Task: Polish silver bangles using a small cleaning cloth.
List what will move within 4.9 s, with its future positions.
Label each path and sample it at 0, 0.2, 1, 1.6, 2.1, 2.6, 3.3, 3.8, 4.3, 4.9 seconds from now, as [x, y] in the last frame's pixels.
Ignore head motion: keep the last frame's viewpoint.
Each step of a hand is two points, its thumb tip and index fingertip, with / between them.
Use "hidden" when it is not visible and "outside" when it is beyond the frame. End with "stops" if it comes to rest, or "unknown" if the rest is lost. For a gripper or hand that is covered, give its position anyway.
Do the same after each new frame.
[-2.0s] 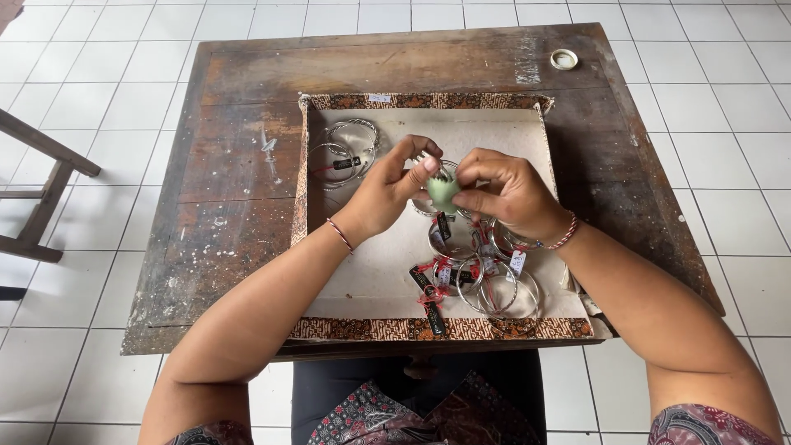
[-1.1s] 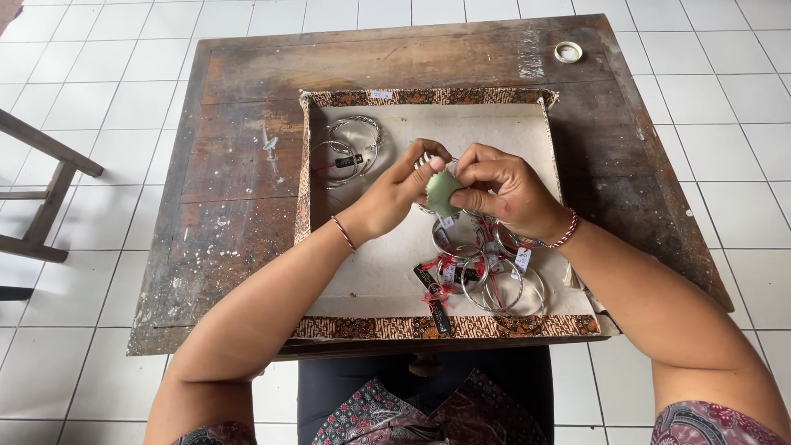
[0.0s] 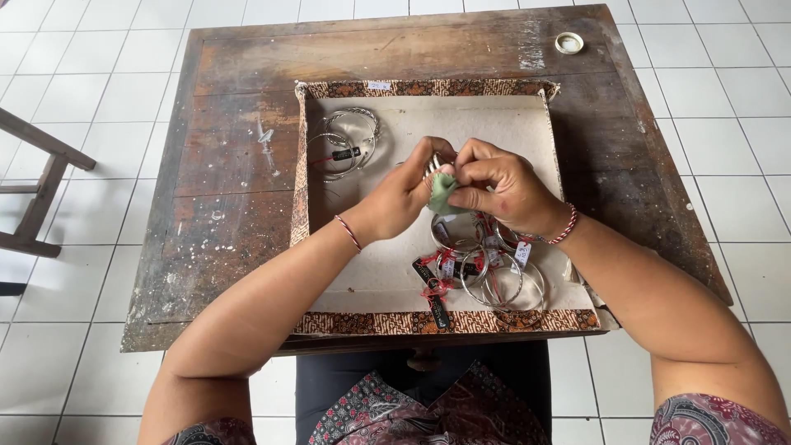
small green polishing cloth: [442, 193] [448, 188] [455, 186] [447, 181] [456, 184] [450, 191] [460, 191] [465, 197] [465, 197] [465, 191]
left hand: [447, 167]/[455, 154] [428, 141]/[444, 142] [420, 139]/[438, 118] [440, 150]/[448, 127] [423, 141]/[442, 123] [447, 162]/[456, 128] [436, 154]/[450, 137] [442, 157]/[451, 141] [438, 159]/[455, 156] [440, 160]/[455, 157]
right hand: [445, 194]/[459, 202] [453, 191]/[462, 196] [459, 192]/[466, 194] [452, 182]/[448, 197] [455, 183]/[457, 189] [453, 182]/[460, 187] [461, 182]/[464, 188] [459, 179]/[463, 184] [468, 175]/[475, 185] [470, 172]/[474, 194]

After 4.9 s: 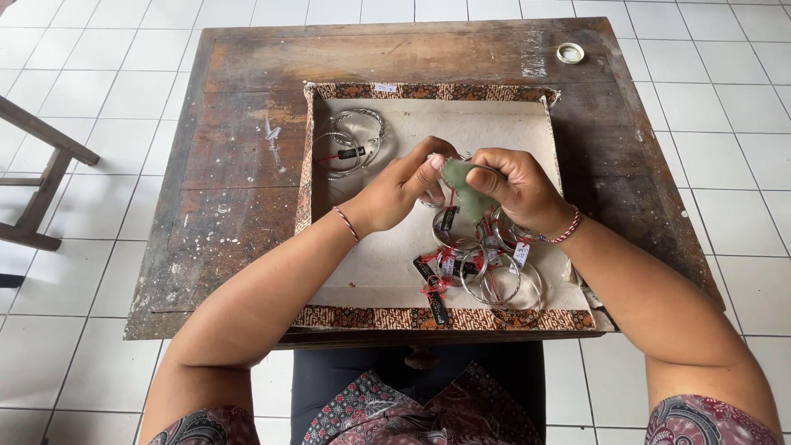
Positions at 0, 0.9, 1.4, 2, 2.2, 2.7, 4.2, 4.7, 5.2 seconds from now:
right hand: [472, 171]/[476, 192] [463, 181]/[473, 196] [471, 176]/[479, 198] [460, 187]/[465, 194] [466, 188]/[470, 182] [465, 181]/[463, 180] [465, 186]/[474, 182] [467, 185]/[476, 189] [464, 195]/[475, 186]

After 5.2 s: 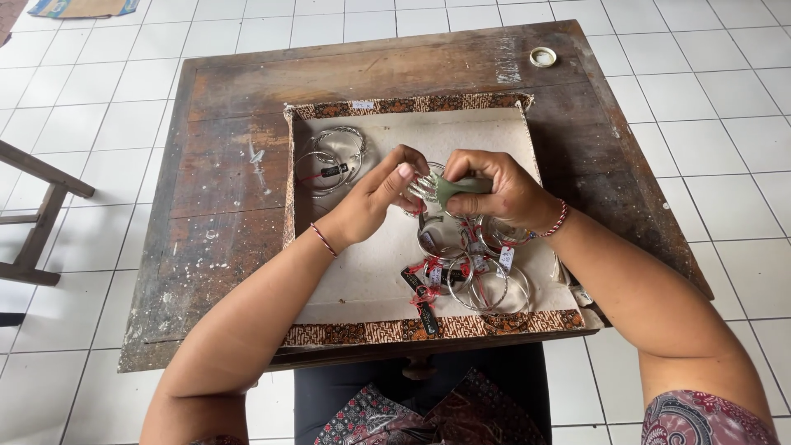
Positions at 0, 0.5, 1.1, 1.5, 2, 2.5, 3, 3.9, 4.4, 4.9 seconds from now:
left hand: [411, 165]/[427, 165] [417, 176]/[433, 170] [428, 187]/[440, 182] [421, 176]/[435, 181] [419, 172]/[429, 179] [405, 160]/[426, 170] [425, 169]/[431, 163] [428, 174]/[438, 172] [415, 167]/[428, 173] [428, 195]/[425, 177]
right hand: [442, 205]/[452, 195] [444, 201]/[456, 197] [451, 191]/[461, 191] [450, 182]/[457, 190] [442, 196]/[450, 199] [443, 202]/[445, 201] [443, 197]/[451, 197] [442, 203]/[450, 200] [445, 187]/[445, 190] [441, 183]/[443, 183]

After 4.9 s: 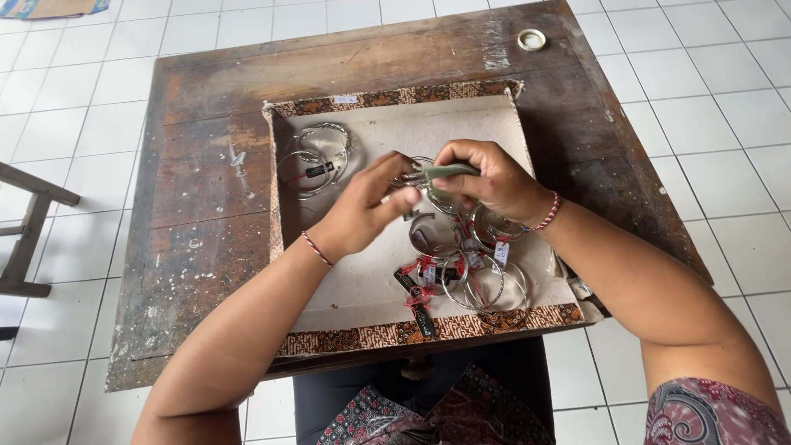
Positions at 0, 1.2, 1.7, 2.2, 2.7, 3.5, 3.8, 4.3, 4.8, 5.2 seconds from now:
small green polishing cloth: [445, 174] [463, 170] [453, 161] [445, 181] [427, 177] [424, 198] [441, 190] [442, 195] [438, 203] [441, 197]
bunch of silver bangles: [423, 180] [428, 201] [427, 196] [429, 186] [427, 186] [419, 190] stops
left hand: [418, 195]/[415, 175] [431, 209]/[421, 219] [428, 200]/[419, 211] [414, 177]/[410, 195] [412, 179]/[414, 189] [420, 192]/[414, 159] [407, 179]/[410, 154] [403, 176]/[407, 149] [412, 185]/[417, 160] [409, 178]/[415, 157]
right hand: [432, 181]/[434, 181] [455, 167]/[439, 153] [451, 171]/[442, 132] [466, 152]/[439, 131] [437, 178]/[434, 166] [428, 190]/[424, 189] [442, 180]/[448, 193] [442, 179]/[449, 200] [437, 190]/[449, 205] [436, 186]/[444, 199]

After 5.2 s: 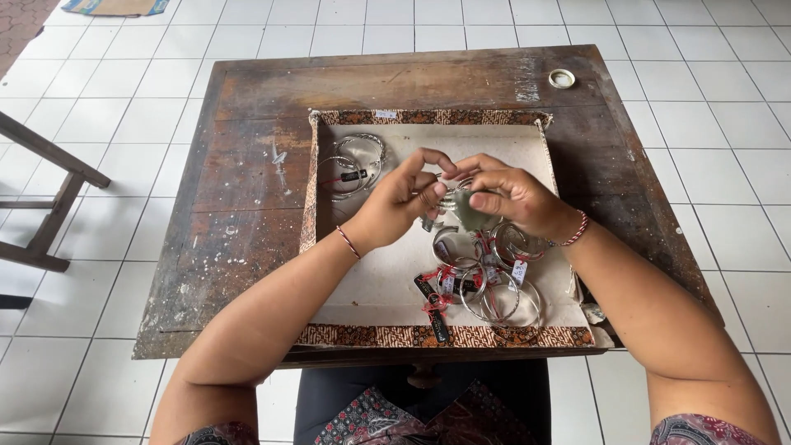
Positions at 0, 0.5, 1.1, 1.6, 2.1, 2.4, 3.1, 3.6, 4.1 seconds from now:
small green polishing cloth: [471, 208] [469, 205] [467, 208] [467, 204] [471, 204] [469, 184] [472, 191] [466, 197] [473, 179]
bunch of silver bangles: [451, 198] [449, 194] [451, 194] [450, 197] [458, 200] [454, 182] [461, 188] [447, 190] [458, 187]
left hand: [443, 187]/[451, 169] [440, 176]/[449, 168] [450, 189]/[448, 180] [444, 185]/[438, 185] [447, 189]/[448, 194] [434, 172]/[446, 159] [448, 186]/[454, 165] [453, 194]/[456, 170] [443, 181]/[450, 163]
right hand: [469, 196]/[473, 210] [470, 198]/[478, 209] [464, 199]/[475, 210] [468, 195]/[470, 210] [463, 194]/[473, 201] [473, 178]/[469, 188] [472, 172]/[481, 193] [460, 187]/[468, 203] [469, 182]/[484, 192]

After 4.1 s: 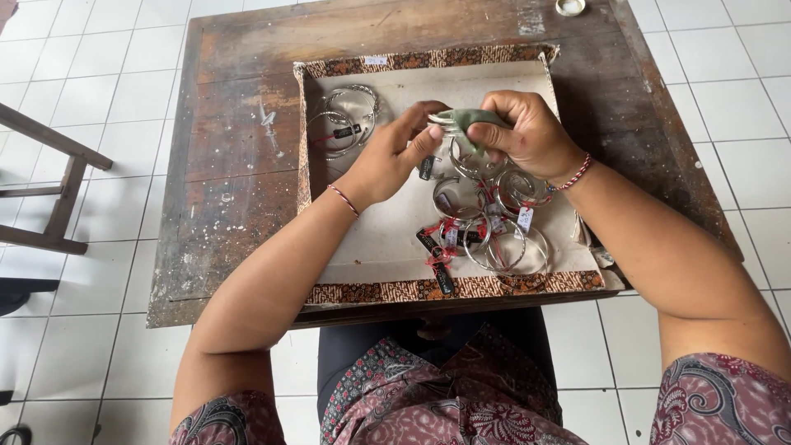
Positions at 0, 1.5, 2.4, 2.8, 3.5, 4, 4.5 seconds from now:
small green polishing cloth: [470, 126] [448, 182] [471, 141] [477, 137] [474, 154] [479, 140] [477, 144]
bunch of silver bangles: [454, 136] [435, 172] [453, 136] [453, 130] [454, 140] [456, 142] [455, 133]
left hand: [437, 129]/[444, 110] [438, 180]/[440, 157] [449, 137]/[448, 123] [455, 141]/[448, 126] [461, 145]/[458, 126] [441, 126]/[459, 125] [459, 137]/[461, 116]
right hand: [466, 130]/[483, 140] [456, 191]/[460, 198] [474, 139]/[487, 156] [477, 137]/[489, 147] [466, 155]/[476, 161] [482, 139]/[483, 149] [475, 149]/[490, 150]

